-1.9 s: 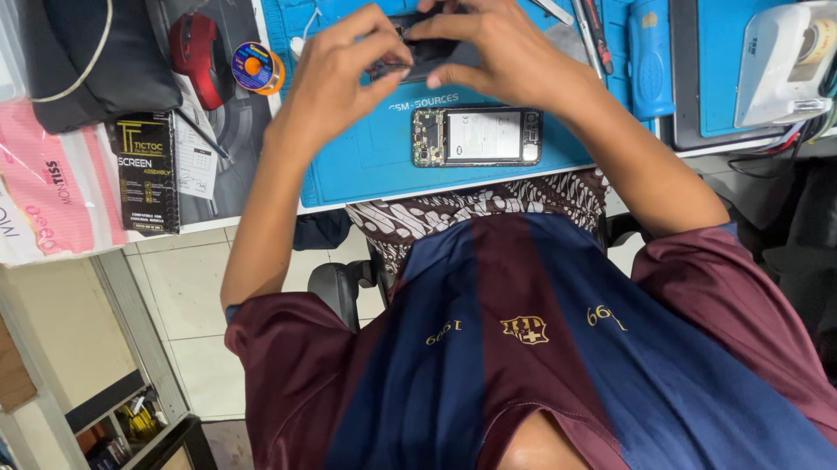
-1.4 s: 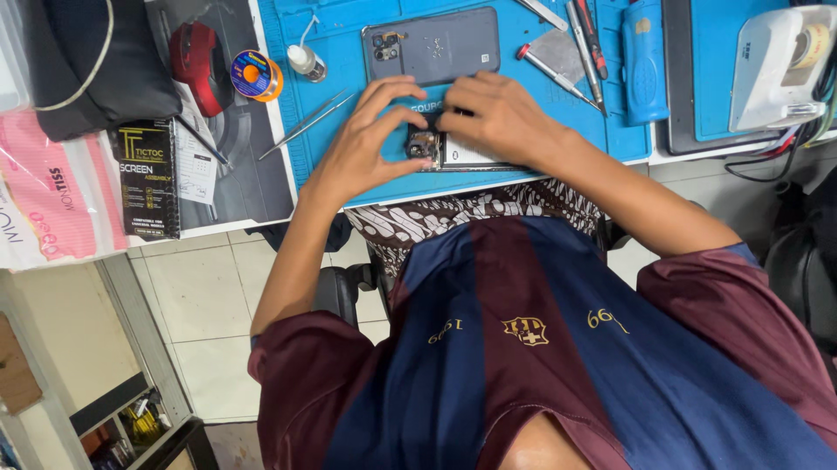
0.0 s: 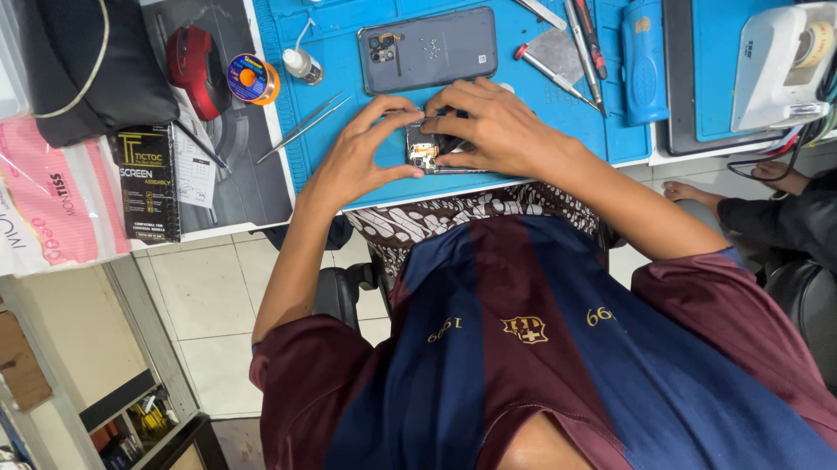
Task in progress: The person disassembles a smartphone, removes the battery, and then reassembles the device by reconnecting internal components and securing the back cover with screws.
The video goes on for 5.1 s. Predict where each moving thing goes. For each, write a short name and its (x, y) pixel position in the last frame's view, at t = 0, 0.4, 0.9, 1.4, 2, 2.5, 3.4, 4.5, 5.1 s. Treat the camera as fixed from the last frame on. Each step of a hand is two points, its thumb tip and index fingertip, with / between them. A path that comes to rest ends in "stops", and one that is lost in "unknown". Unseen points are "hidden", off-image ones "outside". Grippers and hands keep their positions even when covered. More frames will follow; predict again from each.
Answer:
opened smartphone: (471, 144) (471, 143) (473, 143) (475, 144) (477, 144) (478, 146) (477, 144) (483, 138) (492, 134)
black inner phone frame cover: (468, 141) (469, 142) (470, 142) (473, 143) (474, 143) (475, 145) (475, 143) (483, 138) (492, 135)
left hand: (423, 179)/(422, 117) (422, 179)/(423, 120) (423, 179)/(427, 117) (426, 179)/(423, 117) (424, 176)/(425, 121) (428, 177)/(428, 126) (425, 176)/(423, 117) (440, 178)/(440, 109) (446, 174)/(448, 97)
right hand: (444, 167)/(426, 133) (442, 168)/(430, 132) (444, 170)/(432, 134) (445, 172)/(429, 130) (449, 167)/(436, 118) (450, 169)/(442, 124) (448, 177)/(441, 119) (462, 175)/(441, 103) (483, 177)/(464, 117)

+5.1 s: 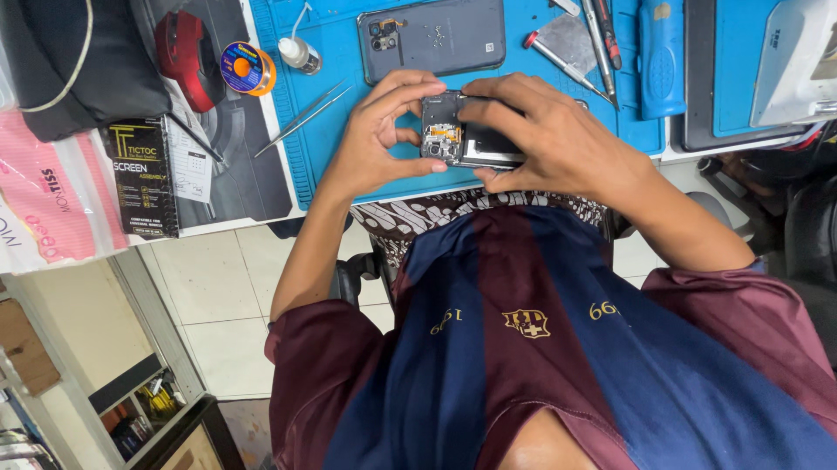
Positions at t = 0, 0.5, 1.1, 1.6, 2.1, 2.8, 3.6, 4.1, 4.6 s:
opened smartphone: (494, 132) (506, 136) (509, 137) stops
black inner phone frame cover: (494, 132) (506, 133) (509, 135) stops
left hand: (444, 172)/(447, 91) (448, 177)/(451, 89) (448, 179)/(452, 92) (452, 179)/(456, 95) (453, 180)/(458, 98) (457, 178)/(460, 100) (454, 172)/(455, 88) (445, 165)/(453, 70) (447, 160)/(442, 61)
right hand: (484, 176)/(464, 114) (494, 189)/(468, 150) (492, 190)/(473, 150) (496, 194)/(479, 151) stops

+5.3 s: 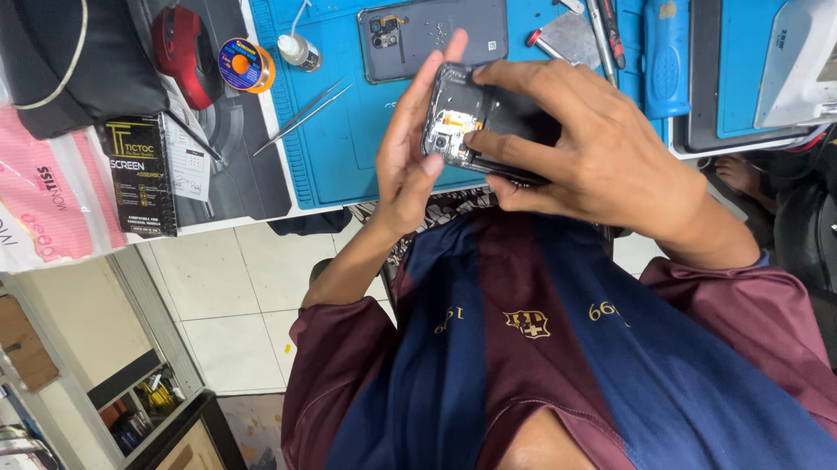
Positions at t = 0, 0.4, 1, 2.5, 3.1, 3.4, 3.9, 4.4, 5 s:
opened smartphone: (514, 129) (518, 119) (521, 133) (505, 88) (501, 100) (501, 105) (507, 117) (507, 128) (500, 118)
black inner phone frame cover: (514, 127) (518, 119) (521, 133) (505, 88) (501, 100) (501, 105) (507, 117) (507, 128) (500, 118)
left hand: (442, 150)/(434, 60) (437, 118)/(439, 63) (458, 135)/(469, 88) (454, 79)/(471, 71) (448, 79)/(466, 79) (448, 82)/(464, 82) (461, 91)/(471, 89) (466, 94)/(471, 90) (454, 81)/(461, 87)
right hand: (496, 190)/(478, 142) (490, 160)/(488, 65) (503, 84)/(506, 47) (483, 53)/(518, 22) (502, 41)/(516, 21) (503, 38)/(524, 7) (490, 68)/(494, 47) (483, 80)/(484, 60) (478, 93)/(476, 62)

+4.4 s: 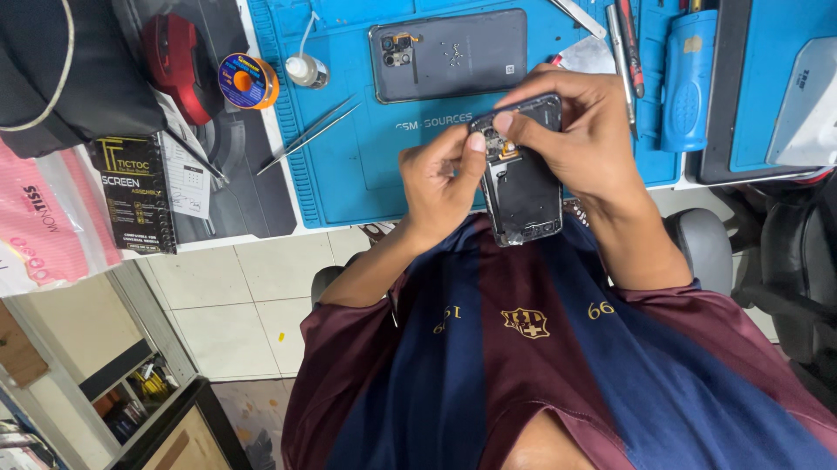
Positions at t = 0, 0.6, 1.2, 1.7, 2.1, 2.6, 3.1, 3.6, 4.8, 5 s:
opened smartphone: (521, 172) (513, 160) (511, 164) (509, 164) (497, 156) (491, 153) (483, 156) (493, 161) (505, 158) (504, 159)
black inner phone frame cover: (521, 172) (513, 160) (511, 164) (509, 164) (497, 156) (491, 153) (483, 156) (493, 161) (505, 158) (504, 159)
left hand: (480, 136)/(485, 130) (469, 122)/(474, 125) (466, 118)/(474, 129) (466, 120)/(476, 127) (450, 108)/(467, 111) (470, 118)/(471, 106) (468, 112)/(465, 103) (482, 115)/(478, 103) (508, 112)/(498, 105) (502, 109)/(495, 105)
right hand: (498, 124)/(500, 105) (492, 134)/(490, 103) (493, 135)/(492, 104) (490, 136)/(490, 107) (509, 118)/(497, 89) (505, 114)/(494, 90) (501, 119)/(493, 97) (516, 100)/(505, 91) (527, 105)/(517, 96) (534, 104)/(515, 91)

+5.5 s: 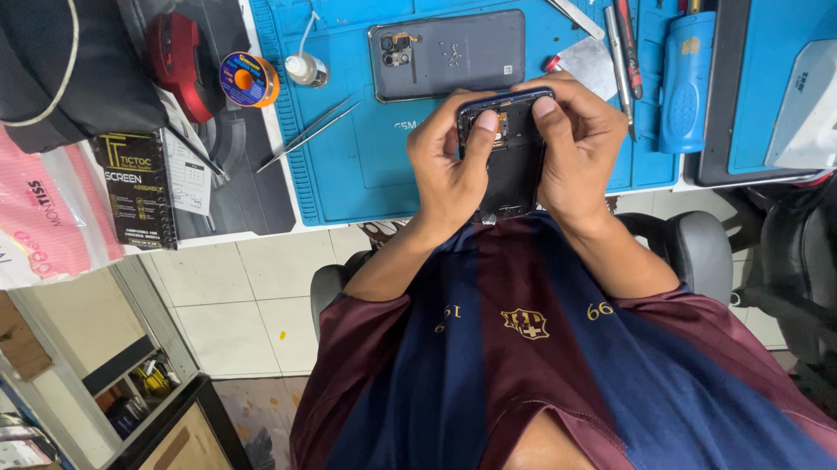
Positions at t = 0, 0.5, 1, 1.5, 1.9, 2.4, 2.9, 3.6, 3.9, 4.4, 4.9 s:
opened smartphone: (507, 157) (507, 162) (510, 160) (510, 159) (508, 146) (502, 146) (509, 145) (508, 146) (504, 145) (508, 138) (514, 129)
black inner phone frame cover: (507, 157) (507, 162) (510, 160) (510, 159) (508, 146) (502, 146) (509, 145) (508, 146) (504, 145) (508, 138) (514, 129)
left hand: (494, 112)/(497, 101) (494, 119)/(495, 116) (482, 115)/(496, 110) (472, 113)/(489, 104) (456, 97)/(473, 95) (495, 100)/(487, 96) (503, 105)/(491, 96) (500, 104)/(494, 99) (491, 98)/(488, 96) (505, 108)/(494, 90) (499, 108)/(493, 64)
right hand: (538, 99)/(520, 94) (536, 112)/(524, 105) (538, 106)/(522, 95) (536, 100)/(516, 89) (531, 106)/(520, 95) (522, 123)/(512, 102) (526, 118)/(517, 100) (518, 115)/(513, 98) (513, 113)/(508, 101) (520, 105)/(514, 91) (530, 86)/(526, 75)

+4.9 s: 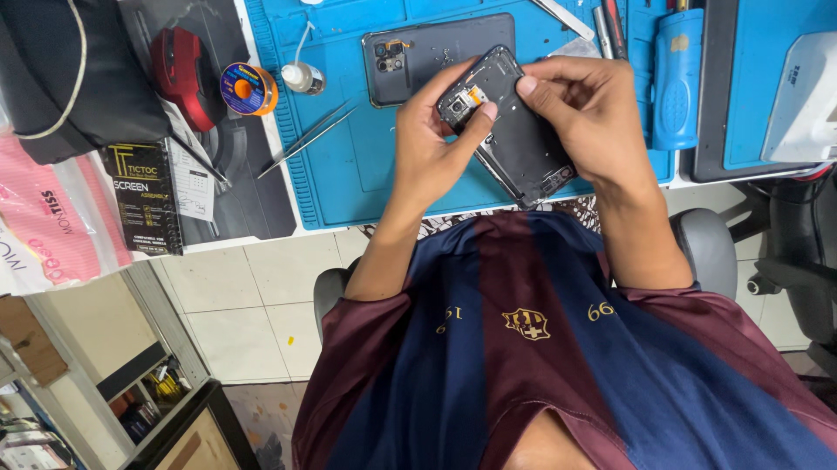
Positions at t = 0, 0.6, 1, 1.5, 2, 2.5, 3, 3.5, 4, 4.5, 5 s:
opened smartphone: (507, 129) (507, 135) (519, 138) (511, 141) (517, 145) (526, 159) (518, 133) (496, 153) (489, 153) (497, 151) (503, 152)
black inner phone frame cover: (507, 129) (507, 135) (523, 137) (520, 139) (517, 142) (526, 159) (518, 133) (496, 153) (489, 153) (497, 151) (503, 152)
silver screwdriver with red cap: (573, 94) (573, 94) (573, 94) (573, 94) (573, 94) (573, 94) (573, 94) (573, 94) (573, 94) (585, 103) (606, 73)
left hand: (492, 109)/(484, 67) (497, 108)/(488, 75) (439, 83)/(483, 35) (473, 96)/(475, 78) (472, 164)/(465, 108) (466, 165)/(473, 156) (411, 96)/(421, 60) (458, 142)/(456, 138) (451, 145)/(439, 119) (472, 190)/(438, 121) (443, 81)/(443, 64)
right hand: (522, 87)/(518, 76) (512, 97)/(513, 84) (525, 95)/(508, 72) (508, 108)/(464, 118) (529, 198)/(529, 59) (541, 217)/(543, 61) (519, 182)/(555, 60) (498, 194)/(495, 103) (497, 194)/(489, 103) (568, 111)/(597, 84) (622, 27)/(616, 41)

